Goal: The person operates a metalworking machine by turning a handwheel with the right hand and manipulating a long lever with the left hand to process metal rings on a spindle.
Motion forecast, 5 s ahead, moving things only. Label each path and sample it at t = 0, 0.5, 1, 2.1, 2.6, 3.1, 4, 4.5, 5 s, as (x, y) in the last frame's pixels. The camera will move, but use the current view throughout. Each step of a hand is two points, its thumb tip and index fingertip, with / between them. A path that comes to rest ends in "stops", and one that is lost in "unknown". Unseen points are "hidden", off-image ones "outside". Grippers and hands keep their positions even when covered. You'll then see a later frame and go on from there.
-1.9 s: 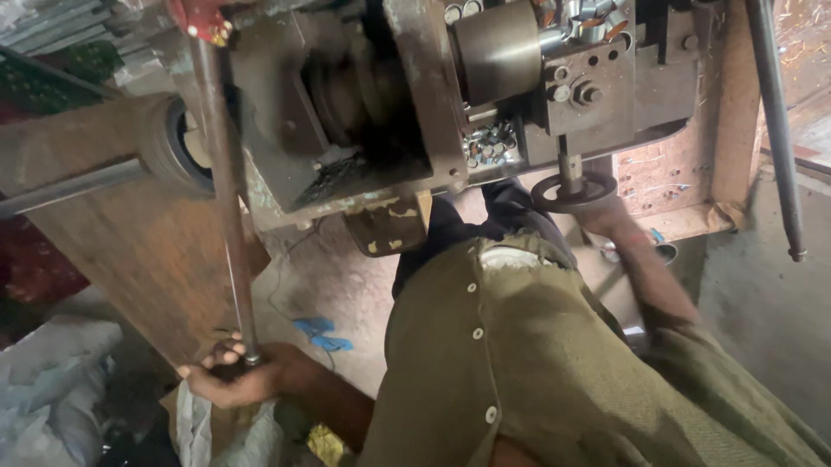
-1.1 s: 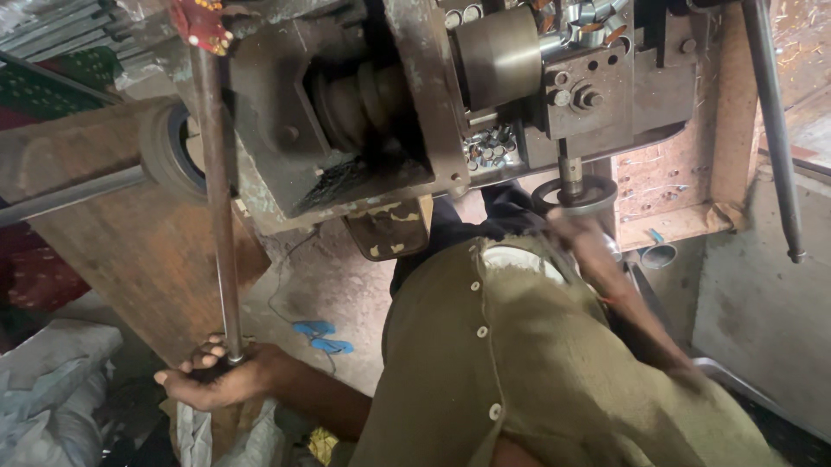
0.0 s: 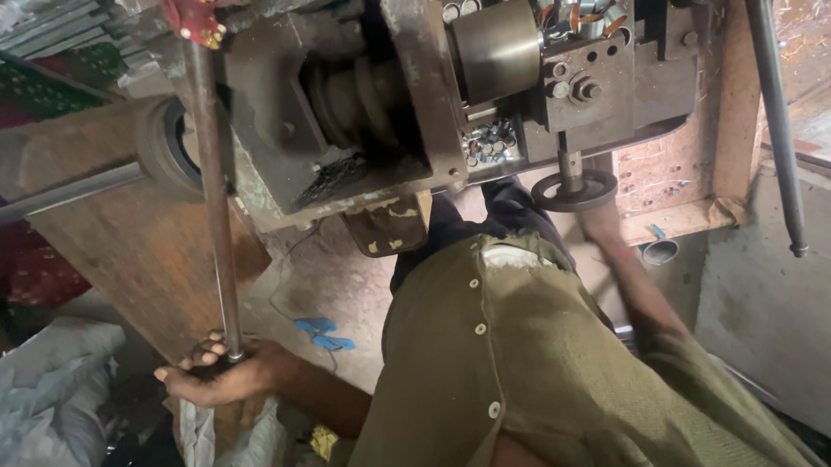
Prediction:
left hand: (117, 383)/(153, 363) (186, 331)/(133, 360) (124, 378)/(167, 364) (135, 374)/(179, 362) (151, 383)/(173, 362) (158, 377)/(190, 364) (140, 377)/(179, 362) (136, 381)/(171, 372) (154, 383)/(169, 356)
right hand: (556, 175)/(546, 176) (540, 184)/(526, 177) (535, 180)/(548, 159) (504, 179)/(513, 179) (523, 189)/(522, 172) (562, 164)/(563, 150) (655, 141)/(595, 176) (563, 166)/(555, 160) (536, 175)/(535, 168)

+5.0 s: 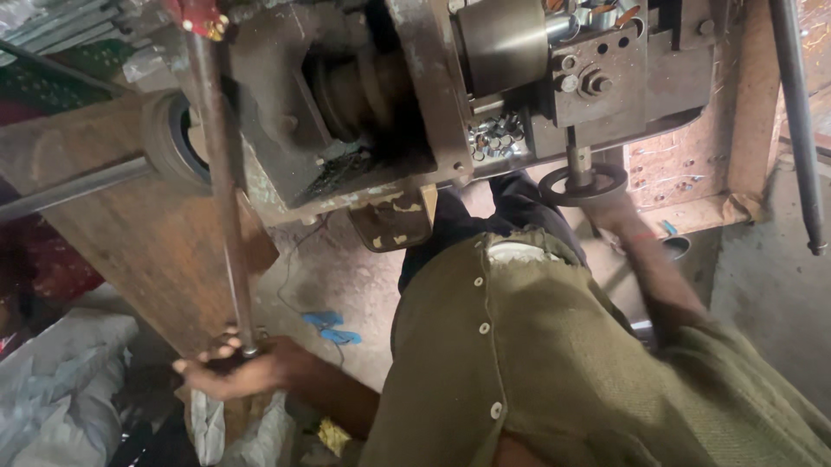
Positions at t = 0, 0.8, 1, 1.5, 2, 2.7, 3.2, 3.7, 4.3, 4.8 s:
left hand: (152, 378)/(167, 351) (138, 367)/(177, 353) (154, 367)/(193, 354) (144, 366)/(188, 357) (160, 362)/(156, 364) (169, 364)/(195, 354) (153, 367)/(190, 355) (205, 338)/(165, 356) (187, 321)/(132, 346) (125, 370)/(165, 351)
right hand: (537, 173)/(536, 166) (639, 153)/(588, 171) (663, 142)/(596, 162) (560, 179)/(556, 180) (528, 204)/(533, 203) (523, 164)/(536, 149) (659, 136)/(595, 149) (640, 152)/(597, 186) (525, 210)/(529, 210) (540, 204)/(528, 204)

